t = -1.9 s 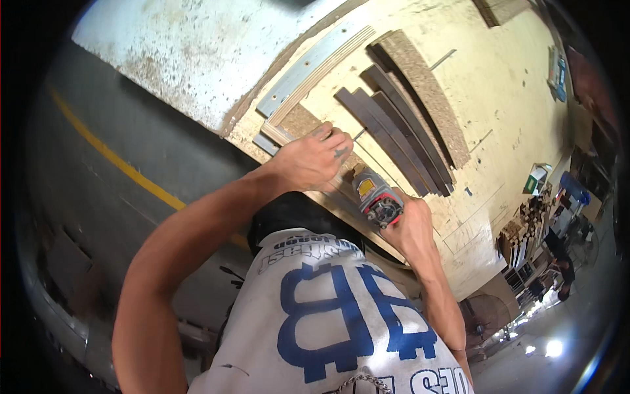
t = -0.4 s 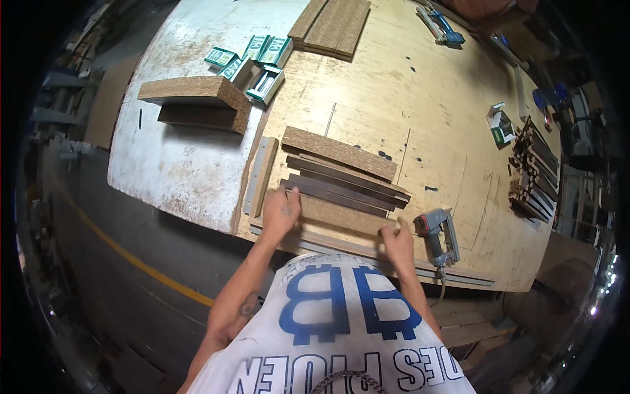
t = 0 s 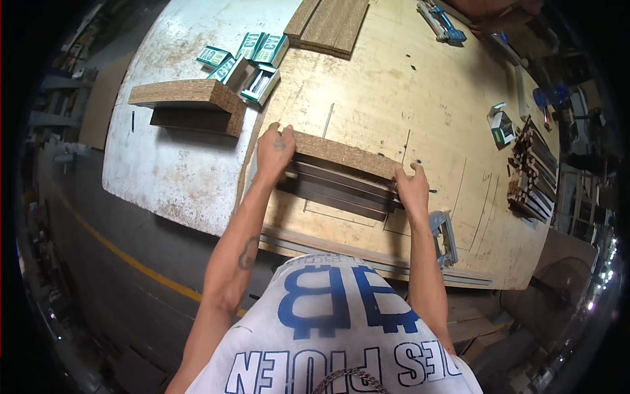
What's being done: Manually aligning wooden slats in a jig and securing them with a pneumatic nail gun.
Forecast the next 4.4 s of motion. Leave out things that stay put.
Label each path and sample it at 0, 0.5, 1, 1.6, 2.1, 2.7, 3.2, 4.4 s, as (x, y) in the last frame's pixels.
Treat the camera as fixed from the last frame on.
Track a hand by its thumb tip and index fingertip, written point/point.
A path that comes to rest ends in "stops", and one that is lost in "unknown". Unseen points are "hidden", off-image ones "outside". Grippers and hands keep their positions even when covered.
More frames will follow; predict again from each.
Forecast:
set of wooden slats: (338, 199) (341, 200) (328, 229) (322, 232) (332, 237) stops
dark wooden slats: (345, 184) (345, 184) (345, 184) (345, 184) (351, 186) (337, 227) stops
dark wooden slat: hidden (341, 175) (341, 175) (341, 175) (341, 175) (341, 175) (342, 184) (336, 221)
left hand: (288, 125)/(279, 130) (307, 201)/(303, 183) (294, 228)/(297, 214) (300, 223)/(293, 213) (303, 182)/(290, 164) (294, 199)/(284, 185) (289, 170)/(276, 160) (294, 216)/(296, 205)
right hand: (400, 168)/(414, 167) (370, 224)/(379, 208) (358, 242)/(363, 235) (353, 236)/(355, 229) (401, 204)/(419, 197) (385, 226)/(397, 218) (391, 205)/(404, 197) (378, 234)/(379, 226)

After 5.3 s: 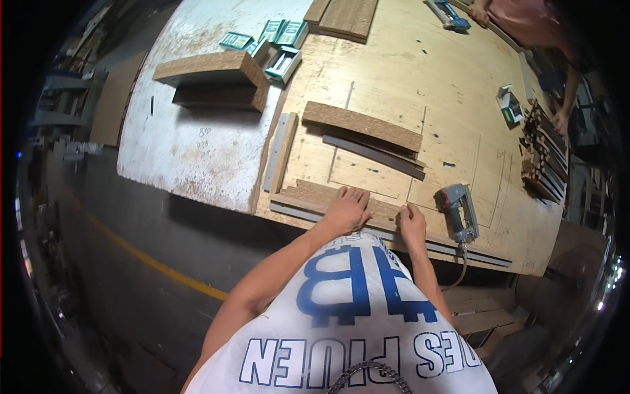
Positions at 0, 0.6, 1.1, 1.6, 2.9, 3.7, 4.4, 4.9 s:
left hand: (372, 213)/(367, 198) (360, 210)/(353, 194) (332, 202)/(327, 189) (319, 197)/(312, 184) (326, 223)/(331, 198) (324, 218)/(322, 192) (328, 222)/(319, 186) (328, 221)/(322, 186)
right hand: (404, 206)/(406, 204) (392, 202)/(394, 216) (390, 202)/(395, 215) (385, 213)/(393, 221) (379, 215)/(395, 221) (376, 214)/(396, 217) (405, 208)/(403, 210) (451, 211)/(464, 204)

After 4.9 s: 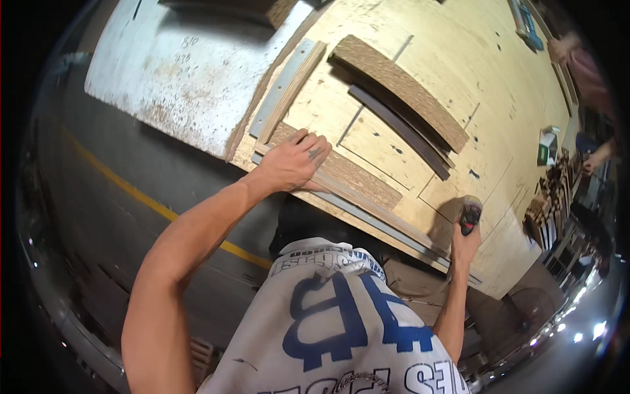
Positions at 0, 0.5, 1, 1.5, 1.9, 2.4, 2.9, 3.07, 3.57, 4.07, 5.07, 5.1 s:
grey pneumatic nail gun: (470, 215) (376, 203) (372, 200) (368, 198) (366, 197) (365, 197) (358, 197) (360, 196) (367, 186) (429, 206) (465, 224) (465, 224)
set of wooden slats: (340, 172) (340, 174) (338, 173) (338, 173) (338, 172) (339, 171) (338, 170) (339, 170) (339, 171) (347, 176) (355, 151) (355, 151)
left hand: (320, 189)/(326, 144) (327, 192)/(332, 145) (326, 194)/(332, 147) (325, 195)/(333, 147) (325, 195)/(333, 146) (326, 194)/(334, 147) (327, 188)/(328, 149) (326, 190)/(333, 149) (324, 192)/(332, 151) (325, 191)/(330, 146) (296, 132)/(295, 108) (295, 133)/(295, 107)
right hand: (456, 219)/(470, 217) (386, 218)/(389, 203) (381, 220)/(383, 195) (381, 215)/(381, 195) (380, 214)/(380, 197) (379, 215)/(383, 193) (376, 217)/(375, 199) (377, 216)/(376, 198) (385, 209)/(382, 188) (430, 226)/(436, 206) (417, 176)/(429, 161) (419, 174)/(433, 159)

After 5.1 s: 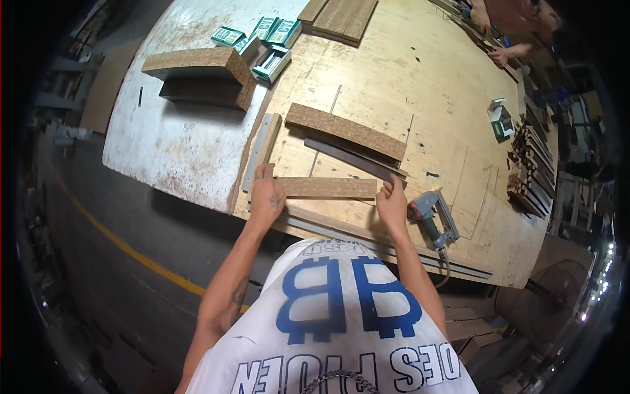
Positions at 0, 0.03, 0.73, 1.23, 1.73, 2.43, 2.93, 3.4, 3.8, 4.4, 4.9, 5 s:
set of wooden slats: (325, 188) (325, 188) (336, 185) (349, 133) (349, 128) stops
set of wooden slats: (352, 160) (352, 160) (352, 160) (352, 160) (348, 155) (321, 200) (328, 216) (332, 217) (330, 215) (313, 204) (315, 211) (314, 210)
left hand: (276, 183)/(273, 165) (275, 183)/(272, 165) (323, 191)/(333, 175) (337, 136)/(344, 123) (299, 146)/(290, 132) (275, 189)/(273, 173) (301, 197)/(303, 181) (326, 220)/(321, 207) (320, 214)/(312, 207) (303, 201)/(293, 192) (313, 210)/(299, 200) (313, 210)/(299, 200)
right hand: (380, 193)/(389, 179) (381, 191)/(391, 176) (381, 207)/(380, 178) (396, 161)/(398, 124) (410, 181)/(427, 175) (359, 217)/(370, 201) (368, 221)/(367, 219) (380, 216)/(388, 221) (358, 215)/(361, 220) (499, 197)/(495, 199) (522, 188)/(513, 193) (522, 188)/(513, 193)

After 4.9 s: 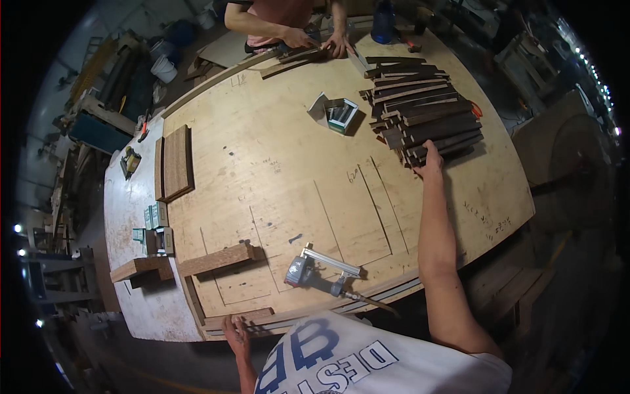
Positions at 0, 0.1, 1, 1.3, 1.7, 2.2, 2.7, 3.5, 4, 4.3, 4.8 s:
set of wooden slats: (241, 318) (240, 318) (241, 316) (241, 319) (237, 320) (243, 320) (250, 314) (247, 312) (250, 310) (252, 310) (247, 312)
bundle of dark wooden slats: (448, 153) (447, 154) (336, 217) (252, 287) (230, 284) (236, 282) stops
left hand: (236, 319)/(230, 315) (236, 319)/(230, 315) (241, 318)/(234, 313) (228, 320)/(223, 314) (231, 325)/(226, 319) (235, 313)/(232, 310) (248, 315)/(243, 307) (248, 313)/(241, 304) (247, 313)/(241, 305) (245, 311)/(238, 303) (237, 313)/(230, 304)
right hand: (424, 141)/(428, 152) (424, 142)/(427, 152) (352, 267)/(356, 254) (293, 298)/(287, 283) (268, 295)/(254, 284) (266, 309)/(262, 299) (273, 307)/(272, 301) (280, 292)/(282, 289) (290, 291)/(294, 296) (292, 291)/(299, 292) (285, 297)/(293, 300)

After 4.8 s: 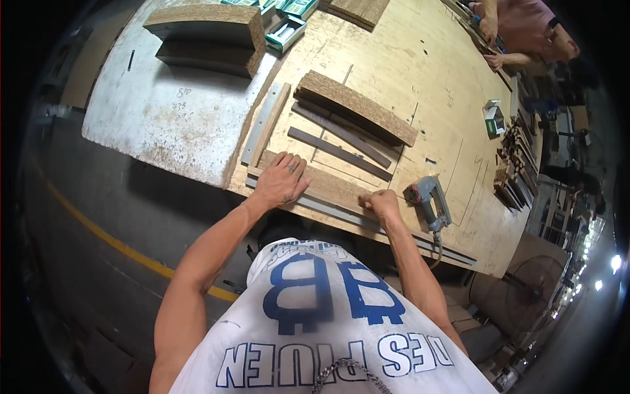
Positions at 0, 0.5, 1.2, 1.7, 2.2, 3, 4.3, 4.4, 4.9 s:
grey pneumatic nail gun: (428, 202) (428, 202) (417, 196) (354, 197) (353, 199) (350, 198) (420, 202) (421, 202) (426, 203)
set of wooden slats: (320, 185) (318, 186) (317, 186) (312, 183) (312, 184) (313, 184) (319, 186) (319, 185) (334, 190)
left hand: (309, 179)/(302, 162) (310, 203)/(302, 163) (310, 202)/(304, 163) (313, 205)/(308, 165) (314, 205)/(308, 165) (312, 205)/(307, 164) (311, 184)/(295, 155) (301, 172)/(291, 154) (291, 157)/(279, 151)
right hand: (363, 196)/(369, 204) (360, 198)/(367, 208) (414, 214)/(416, 204) (369, 211)/(364, 198) (365, 213)/(361, 198) (366, 209)/(356, 192) (414, 219)/(428, 202) (412, 216)/(427, 200) (381, 203)/(388, 199)

